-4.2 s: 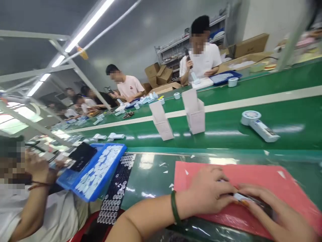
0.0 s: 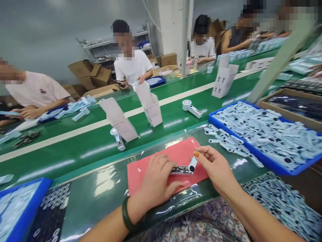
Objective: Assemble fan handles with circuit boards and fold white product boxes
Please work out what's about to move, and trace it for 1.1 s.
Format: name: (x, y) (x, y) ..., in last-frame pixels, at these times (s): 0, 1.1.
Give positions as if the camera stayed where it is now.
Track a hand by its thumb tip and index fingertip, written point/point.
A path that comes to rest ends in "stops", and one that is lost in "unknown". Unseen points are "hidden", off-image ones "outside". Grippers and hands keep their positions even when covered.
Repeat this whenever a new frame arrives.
light blue fan with exposed circuit board: (177, 169) (170, 175)
light blue handle cover plate: (193, 163) (181, 173)
left hand: (184, 182)/(178, 167) (176, 178)/(172, 170)
right hand: (194, 152)/(195, 153) (187, 175)/(183, 172)

